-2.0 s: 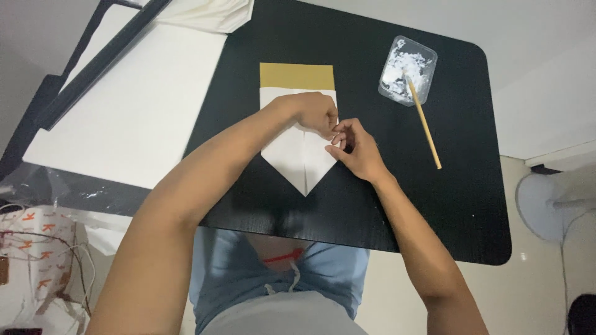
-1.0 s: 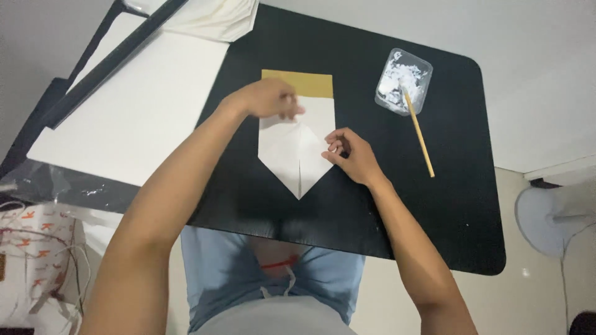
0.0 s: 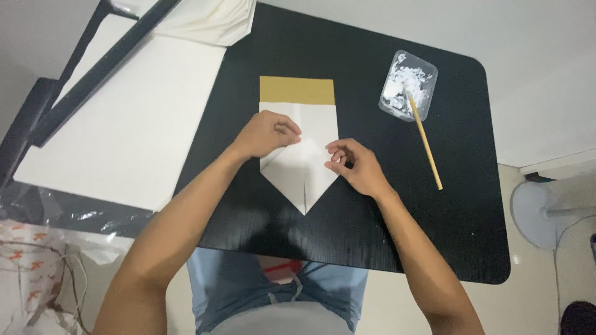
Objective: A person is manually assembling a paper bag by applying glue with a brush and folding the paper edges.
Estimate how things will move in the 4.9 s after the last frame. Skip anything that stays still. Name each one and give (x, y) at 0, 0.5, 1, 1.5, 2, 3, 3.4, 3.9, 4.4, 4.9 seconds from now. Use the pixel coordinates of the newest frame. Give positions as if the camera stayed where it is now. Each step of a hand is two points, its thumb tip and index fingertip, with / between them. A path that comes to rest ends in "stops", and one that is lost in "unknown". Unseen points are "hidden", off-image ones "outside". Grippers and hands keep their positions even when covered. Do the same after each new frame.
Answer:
left hand: (297, 139)/(301, 131) (299, 137)/(303, 130) (302, 130)/(305, 127) (303, 128)/(305, 124) (307, 123)/(305, 123) (285, 137)/(292, 124) (279, 150)/(282, 143) (298, 132)/(302, 128) (309, 127)/(307, 124) (306, 126)/(309, 121)
right hand: (328, 162)/(328, 146) (329, 164)/(328, 148) (327, 160)/(327, 147) (314, 137)/(309, 133) (310, 133)/(307, 130) (316, 143)/(316, 136) (320, 159)/(323, 147) stops

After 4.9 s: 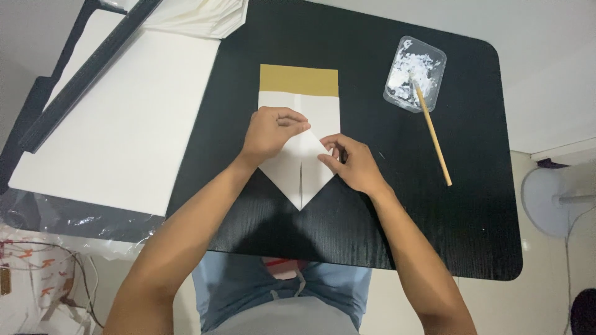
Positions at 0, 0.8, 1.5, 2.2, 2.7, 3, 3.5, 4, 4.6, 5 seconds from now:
left hand: (306, 123)/(309, 117) (299, 126)/(303, 106) (270, 149)/(279, 139) (281, 143)/(285, 139) (311, 133)/(313, 112) (329, 152)/(327, 147) (315, 128)/(314, 125) (281, 147)/(286, 134) (299, 124)/(304, 122) (303, 120)/(306, 120)
right hand: (322, 158)/(321, 145) (323, 158)/(325, 144) (325, 155)/(325, 144) (324, 149)/(323, 142) (328, 160)/(331, 134) (330, 160)/(340, 132) (328, 162)/(340, 136) (329, 162)/(335, 137) stops

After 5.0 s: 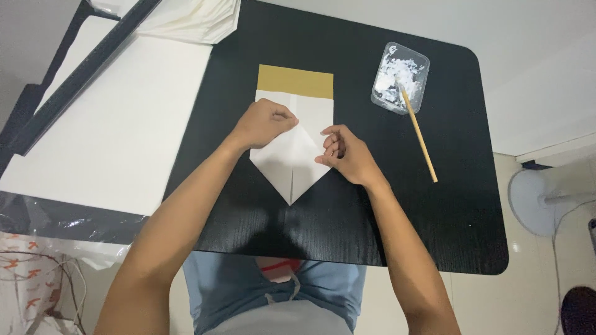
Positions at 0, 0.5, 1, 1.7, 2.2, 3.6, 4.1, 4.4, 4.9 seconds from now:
left hand: (294, 121)/(297, 121) (299, 118)/(300, 115) (301, 118)/(303, 118) (298, 119)/(300, 114) (275, 127)/(275, 124) (280, 134)/(284, 132) (279, 141)/(285, 138) (278, 143)/(284, 142) (275, 155)/(283, 157)
right hand: (319, 159)/(323, 136) (318, 160)/(320, 141) (320, 161)/(320, 143) (320, 160)/(321, 144) (321, 156)/(321, 145) (320, 141)/(317, 136) (321, 143)/(316, 140) (320, 146)/(316, 143) (322, 161)/(311, 159)

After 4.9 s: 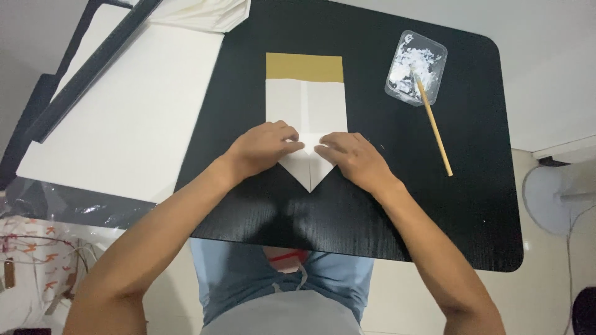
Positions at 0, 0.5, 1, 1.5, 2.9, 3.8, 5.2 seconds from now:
wooden-handled glue brush: (432, 123) (432, 123) (432, 123) (432, 123) (489, 60) (486, 69) (491, 67)
left hand: (286, 146)/(294, 148) (291, 154)/(293, 149) (285, 156)/(299, 155) (279, 145)/(302, 141) (283, 134)/(296, 127) (284, 135)/(296, 126) (385, 76)/(388, 86)
right hand: (333, 153)/(322, 151) (335, 158)/(317, 154) (340, 161)/(318, 155) (439, 155)/(476, 107) (492, 52)/(484, 58) (491, 58)/(483, 74) (483, 58)/(471, 69)

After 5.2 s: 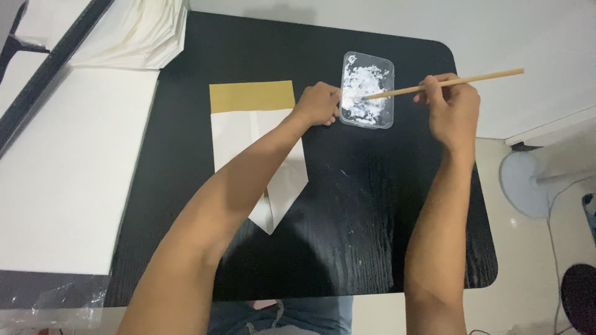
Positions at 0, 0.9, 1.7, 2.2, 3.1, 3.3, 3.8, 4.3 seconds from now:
wooden-handled glue brush: (438, 85) (437, 92) (437, 83) (406, 106) (451, 84) (476, 82) (487, 75) (452, 84)
left hand: (337, 96)/(343, 105) (337, 95)/(339, 94) (336, 100)/(337, 95) (338, 101)/(339, 97) (339, 103)/(342, 115) (339, 101)/(342, 117) (340, 102)/(342, 117) (340, 101)/(344, 106)
right hand: (429, 75)/(419, 86) (450, 83)/(434, 91) (424, 75)/(417, 79) (391, 107)/(387, 105) (442, 79)/(428, 92) (469, 76)/(450, 86) (493, 65)/(481, 72) (444, 82)/(439, 85)

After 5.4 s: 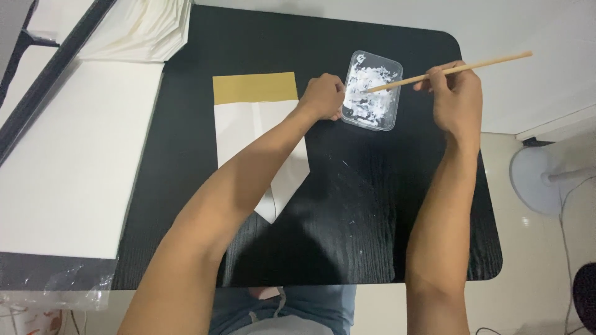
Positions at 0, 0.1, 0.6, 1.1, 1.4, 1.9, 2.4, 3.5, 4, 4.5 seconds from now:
white paper bag with mustard band: (259, 135) (259, 135) (259, 135) (259, 135) (259, 135) (253, 147) (253, 146) (248, 141) stops
wooden-handled glue brush: (443, 73) (447, 71) (476, 69) (483, 69) (468, 106) (428, 163) (424, 167) (327, 190) (331, 186) (333, 188)
left hand: (342, 91)/(347, 97) (342, 92)/(346, 96) (343, 90)/(346, 98) (287, 83)/(296, 85) (240, 148)/(244, 132) (258, 140)/(263, 141) (259, 138)/(261, 131) (231, 163)/(237, 141) stops
right hand: (435, 68)/(427, 79) (438, 70)/(430, 78) (466, 68)/(462, 70) (486, 66)/(480, 66) (488, 101)/(474, 106) (449, 166)/(439, 164) (448, 172)/(437, 172) (333, 191)/(333, 187) (338, 187)/(335, 184) (341, 189)/(339, 187)

